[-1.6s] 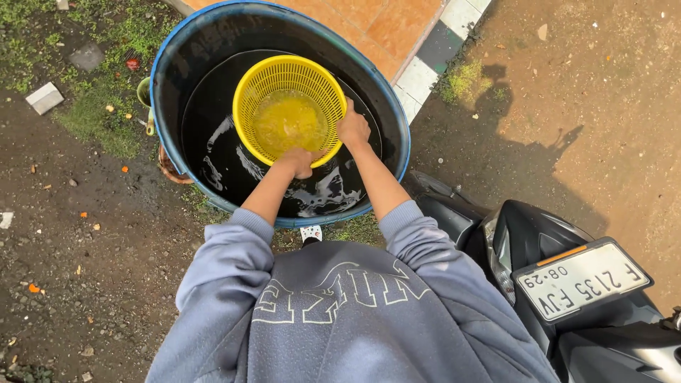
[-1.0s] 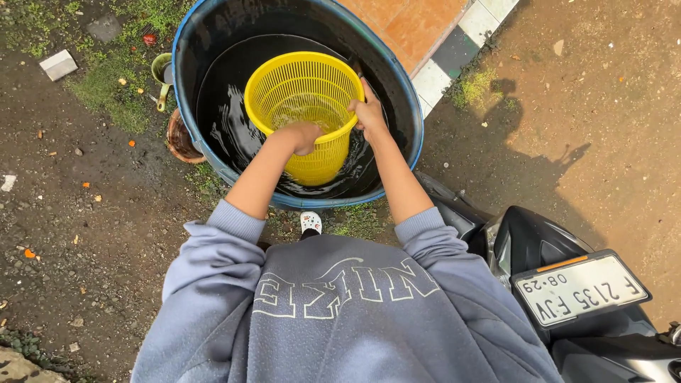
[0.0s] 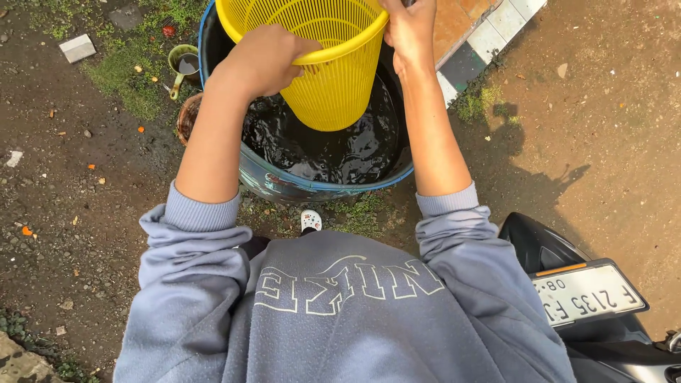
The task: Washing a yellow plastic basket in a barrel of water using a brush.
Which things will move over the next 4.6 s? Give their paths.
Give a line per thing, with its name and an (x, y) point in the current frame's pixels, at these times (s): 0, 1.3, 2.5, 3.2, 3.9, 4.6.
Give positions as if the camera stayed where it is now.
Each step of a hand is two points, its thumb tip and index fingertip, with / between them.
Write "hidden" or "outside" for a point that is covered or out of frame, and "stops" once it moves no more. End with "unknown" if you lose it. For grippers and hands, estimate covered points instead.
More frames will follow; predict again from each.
yellow plastic basket: (314, 53) (304, 37) (216, 38) (19, 124) outside (63, 122)
dark paintbrush: hidden (455, 2) outside (182, 33) (195, 79) (210, 115)
left hand: (301, 71)/(314, 56) (219, 53)/(235, 44) (145, 64)/(166, 47) outside outside (33, 143)/(46, 141)
right hand: outside (468, 27)/outside (360, 46)/(360, 18) (204, 63)/(198, 51) (201, 87)/(198, 89) (214, 126)/(211, 126)

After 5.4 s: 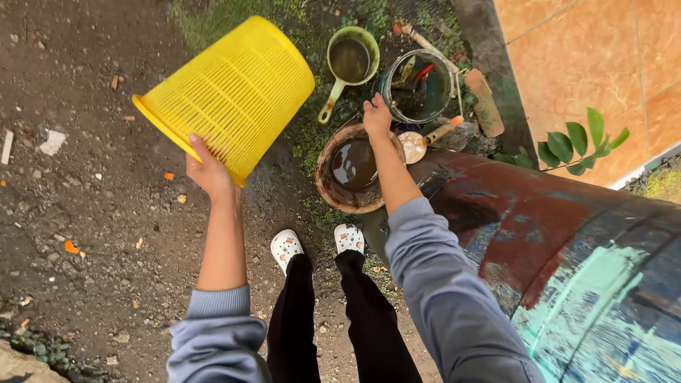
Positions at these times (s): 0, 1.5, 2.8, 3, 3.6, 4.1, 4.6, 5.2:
yellow plastic basket: (229, 98) (283, 102) (330, 57) (335, 56) (367, 66) (389, 63) (419, 68) (481, 37)
green plastic water dipper: (351, 57) (378, 81) (459, 97) (457, 84) (514, 68) (634, 147) outside outside
left hand: (190, 137)/(204, 129) (303, 104)/(298, 99) (346, 120)/(358, 108) (348, 121)/(354, 118) (345, 115)/(352, 114) (312, 47)/(325, 54) (308, 88)/(329, 88) (334, 50)/(349, 33)
right hand: (367, 100)/(380, 89) (372, 148)/(373, 145) (428, 177)/(430, 170) (422, 177)/(430, 165) (462, 165)/(472, 142) (550, 243)/(544, 239) (630, 320)/(611, 316) outside/(672, 369)

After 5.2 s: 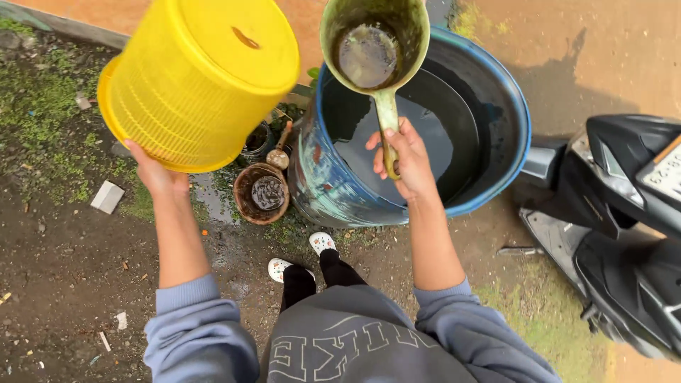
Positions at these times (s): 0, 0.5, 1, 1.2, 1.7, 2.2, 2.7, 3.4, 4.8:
yellow plastic basket: (200, 80) (297, 28) (299, 20) (289, 19) (201, 56) (104, 146) (127, 188) (158, 194) (158, 181)
green plastic water dipper: (375, 43) (440, 99) (391, 109) (406, 110) (406, 69) (225, 100) (195, 159) (203, 130) (216, 141)
left hand: (124, 144)/(143, 131) (210, 40)/(232, 28) (224, 34)/(253, 24) (215, 40)/(245, 28) (134, 94)/(159, 71) (61, 188)/(82, 168) (108, 227)/(116, 218) (126, 224)/(139, 218) (125, 219)/(133, 213)
right hand: (390, 128)/(388, 132) (432, 141)/(436, 131) (396, 136)/(398, 136) (413, 142)/(416, 144) (417, 140)/(420, 142) (280, 162)/(284, 162) (220, 191)/(226, 192) (215, 151)/(218, 159) (275, 133)/(278, 127)

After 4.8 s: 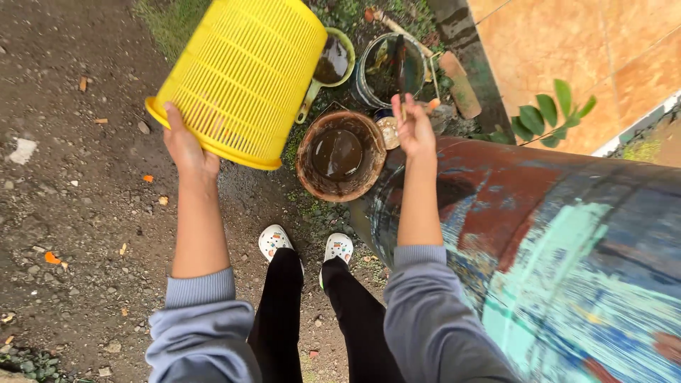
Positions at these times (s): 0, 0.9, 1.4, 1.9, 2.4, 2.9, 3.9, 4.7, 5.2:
yellow plastic basket: (240, 77) (262, 90) (298, 97) (312, 90) (331, 60) (392, 76) (543, 63) (549, 60) (539, 84)
dark paintbrush: (401, 69) (421, 83) (478, 62) (482, 97) (548, 183) outside outside outside outside
left hand: (171, 105)/(183, 97) (180, 141)/(172, 121) (206, 148)/(220, 130) (220, 151)/(239, 134) (216, 138)/(236, 119) (209, 133)/(231, 117) (372, 94)/(405, 88) (394, 65)/(424, 60) (405, 88)/(429, 82)
right hand: (408, 106)/(413, 99) (413, 160)/(429, 133) (463, 144)/(491, 111) (467, 181)/(495, 147) (514, 281)/(563, 244) outside outside outside outside

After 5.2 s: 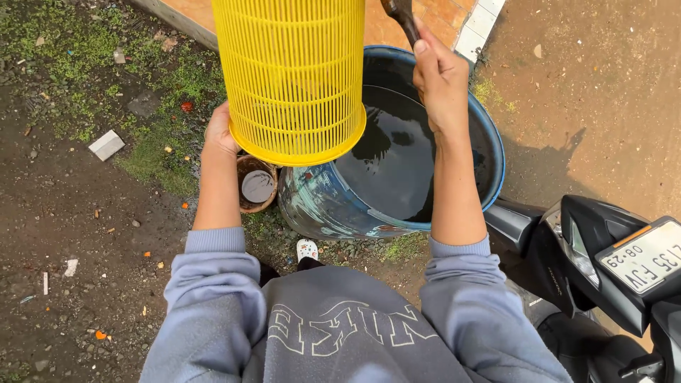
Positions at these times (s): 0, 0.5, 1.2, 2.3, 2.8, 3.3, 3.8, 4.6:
yellow plastic basket: (293, 72) (281, 80) (220, 105) (181, 106) (154, 117) (150, 124) (156, 123) (168, 122)
dark paintbrush: (400, 11) (389, 11) (348, 15) (281, 3) (219, 40) (226, 25) (216, 48) (223, 53)
left hand: (240, 96)/(249, 91) (219, 107)/(226, 101) (45, 114)/(105, 89) (89, 124)/(77, 110) (72, 132)/(58, 123) (73, 145)/(55, 137) (85, 138)/(79, 134) (92, 130)/(101, 133)
right hand: (417, 49)/(414, 23) (413, 59)/(395, 48) (336, 25)/(308, 22) (284, 52)/(286, 49) (255, 59)/(252, 34) (241, 38)/(238, 11) (245, 58)/(240, 30) (243, 52)/(241, 32)

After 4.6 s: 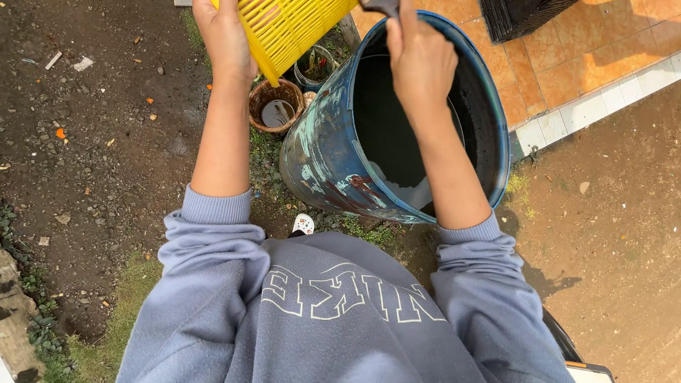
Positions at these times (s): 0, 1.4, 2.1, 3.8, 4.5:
yellow plastic basket: (289, 27) (316, 46) (321, 32) (413, 70) (369, 110)
dark paintbrush: (381, 6) hidden (485, 7) (487, 69) (417, 127)
left hand: outside (246, 0)/outside outside (454, 40)/(446, 40) (390, 80)/(387, 60)
right hand: (398, 18)/(409, 2) (464, 41)/(475, 38) (469, 28)/outside (468, 94)/(465, 93) (412, 130)/(424, 130)

